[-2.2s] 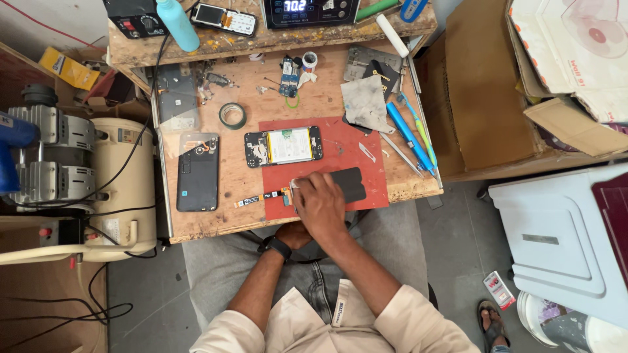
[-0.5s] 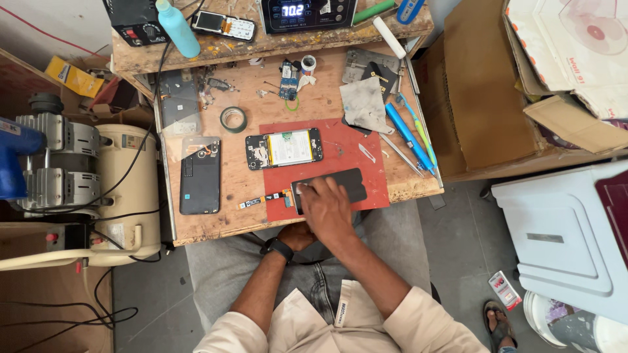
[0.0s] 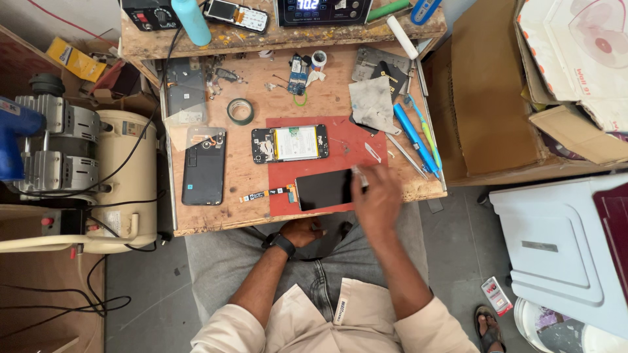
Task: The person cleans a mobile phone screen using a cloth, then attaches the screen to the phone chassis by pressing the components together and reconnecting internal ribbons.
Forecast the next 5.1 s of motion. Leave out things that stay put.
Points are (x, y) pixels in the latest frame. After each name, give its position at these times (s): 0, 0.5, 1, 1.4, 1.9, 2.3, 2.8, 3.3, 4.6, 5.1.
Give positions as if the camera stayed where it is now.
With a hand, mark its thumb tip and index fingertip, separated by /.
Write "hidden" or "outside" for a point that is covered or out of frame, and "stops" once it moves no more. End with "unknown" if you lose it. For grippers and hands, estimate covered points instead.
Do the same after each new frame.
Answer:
black phone screen with ribbon cable: (329, 189) (329, 189) (329, 189) (329, 189) (329, 189) (329, 189) (329, 187) (354, 195) (370, 189) (365, 186)
open phone chassis with battery: (290, 143) (290, 143) (290, 143) (290, 143) (290, 143) (290, 143) (290, 143) (291, 141) (302, 197) (302, 196)
small white wiping cloth: (359, 176) (349, 179) (304, 198) (379, 186) (326, 176) (414, 161) (404, 153) stops
left hand: (324, 234)/(317, 228) (324, 234)/(318, 227) (321, 234)/(319, 228) (326, 235)/(319, 229) (322, 234)/(317, 227) (325, 234)/(318, 229) (336, 267)/(330, 254) (286, 167)/(279, 120) (280, 203)/(280, 192) (293, 198)/(291, 192)
right hand: (356, 177)/(359, 167) (351, 185)/(352, 176) (309, 203)/(309, 196) (374, 186)/(375, 177) (330, 182)/(331, 174) (410, 160)/(412, 150) (329, 219)/(322, 177) (356, 223)/(357, 177) (365, 215)/(360, 175) (327, 208)/(328, 181)

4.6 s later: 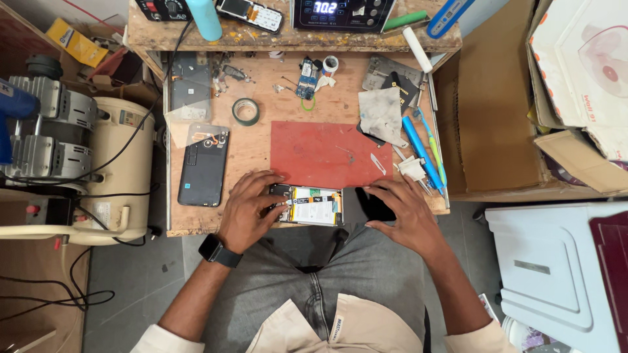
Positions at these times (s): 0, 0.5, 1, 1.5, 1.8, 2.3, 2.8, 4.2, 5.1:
left hand: (284, 210)/(284, 199) (297, 207)/(296, 200) (283, 256)/(286, 247) (301, 290)/(301, 276) stops
right hand: (369, 228)/(367, 188) (332, 220)/(335, 193) (307, 199)/(303, 191) (305, 203)/(295, 194) (306, 203)/(295, 193) (303, 204)/(305, 201) (294, 206)/(290, 200) (297, 198)/(294, 192) (300, 201)/(296, 190)

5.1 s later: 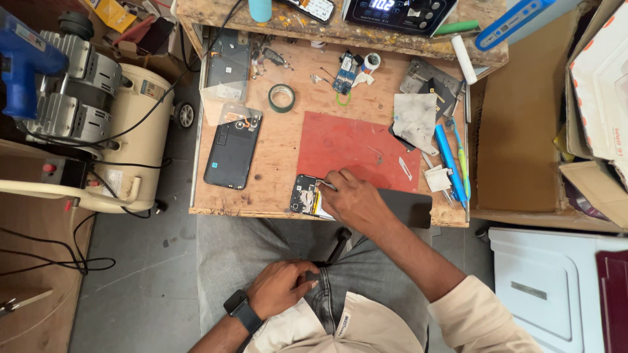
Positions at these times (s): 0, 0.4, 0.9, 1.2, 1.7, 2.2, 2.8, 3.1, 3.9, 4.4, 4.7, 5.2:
open phone chassis with battery: (321, 199) (321, 199) (320, 201) (322, 202) (320, 201) (319, 201) (322, 201) (327, 204) (334, 212) stops
left hand: (313, 287)/(314, 274) (313, 286)/(314, 274) (313, 287)/(315, 274) (313, 287)/(314, 275) (313, 286)/(313, 274) (312, 287)/(313, 274) (304, 248)/(302, 221) (304, 220)/(312, 179) (314, 239)/(316, 224) stops
right hand: (326, 199)/(323, 187) (325, 197)/(323, 187) (325, 202)/(321, 190) (328, 201)/(322, 185) (325, 202)/(323, 186) (331, 206)/(325, 183) (323, 204)/(324, 185) (341, 221)/(338, 213) (328, 232)/(323, 234) stops

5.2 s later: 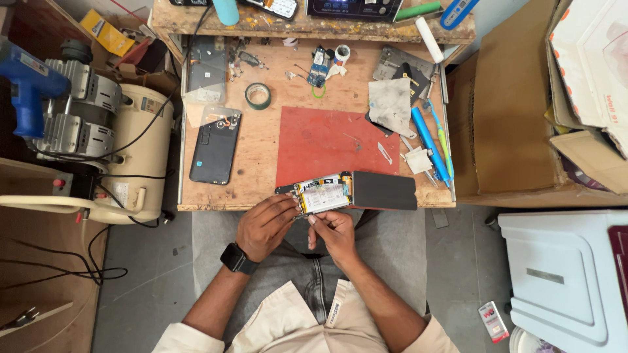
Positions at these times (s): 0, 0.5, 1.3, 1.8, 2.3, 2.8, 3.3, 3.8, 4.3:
left hand: (292, 221)/(297, 209) (292, 221)/(298, 209) (292, 221)/(298, 209) (292, 222)/(298, 209) (293, 220)/(298, 209) (292, 220)/(297, 209) (292, 221)/(297, 210) (292, 222)/(298, 210) (304, 228)/(298, 190)

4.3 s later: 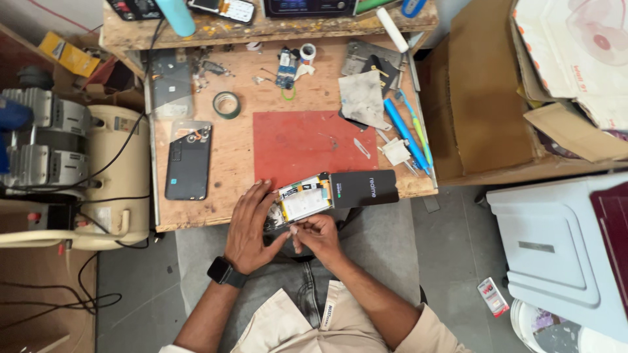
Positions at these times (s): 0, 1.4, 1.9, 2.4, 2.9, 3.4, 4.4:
black phone screen with ribbon cable: (364, 188) (313, 180) (321, 181) stops
open phone chassis with battery: (298, 202) (259, 178) (262, 175) (259, 169) stops
left hand: (286, 232)/(275, 194) (275, 201)/(235, 186) (274, 205)/(242, 185) (281, 207)/(272, 180) (282, 207)/(277, 186) (281, 206)/(277, 183) (278, 210)/(274, 185)
right hand: (294, 228)/(292, 230) (309, 206)/(306, 154) (316, 203)/(317, 158) (346, 161)/(349, 140) (367, 152)/(354, 143) (364, 149)/(351, 144) (370, 115)/(371, 105)

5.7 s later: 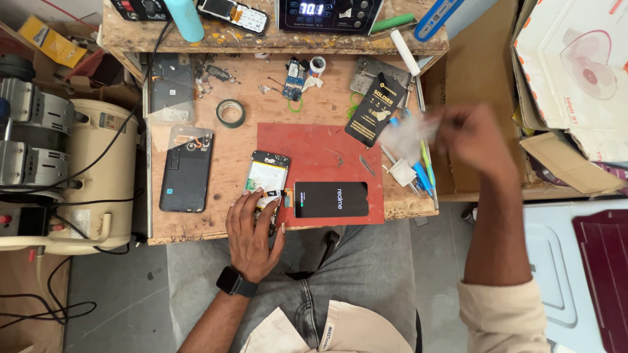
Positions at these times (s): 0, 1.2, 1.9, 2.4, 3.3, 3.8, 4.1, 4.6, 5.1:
small white wiping cloth: (402, 173) (404, 166) (331, 107) (330, 108) stops
blue circuit board: (294, 79) (294, 79) (294, 79) (294, 70) (271, 124) (277, 132) stops
left hand: (280, 225)/(274, 199) (279, 224)/(271, 198) (279, 225)/(271, 199) (279, 224)/(270, 198) (278, 225)/(270, 200) (279, 226)/(272, 200) (279, 226)/(270, 200) (279, 225)/(269, 199) (205, 152)/(167, 121)
right hand: (441, 127)/(422, 113) (402, 175)/(408, 164) (335, 121)/(332, 100) (288, 93)/(297, 83) (297, 134)/(286, 124) (296, 154)/(291, 132) (299, 141)/(285, 124) (253, 261)/(252, 251) (279, 290)/(291, 277)

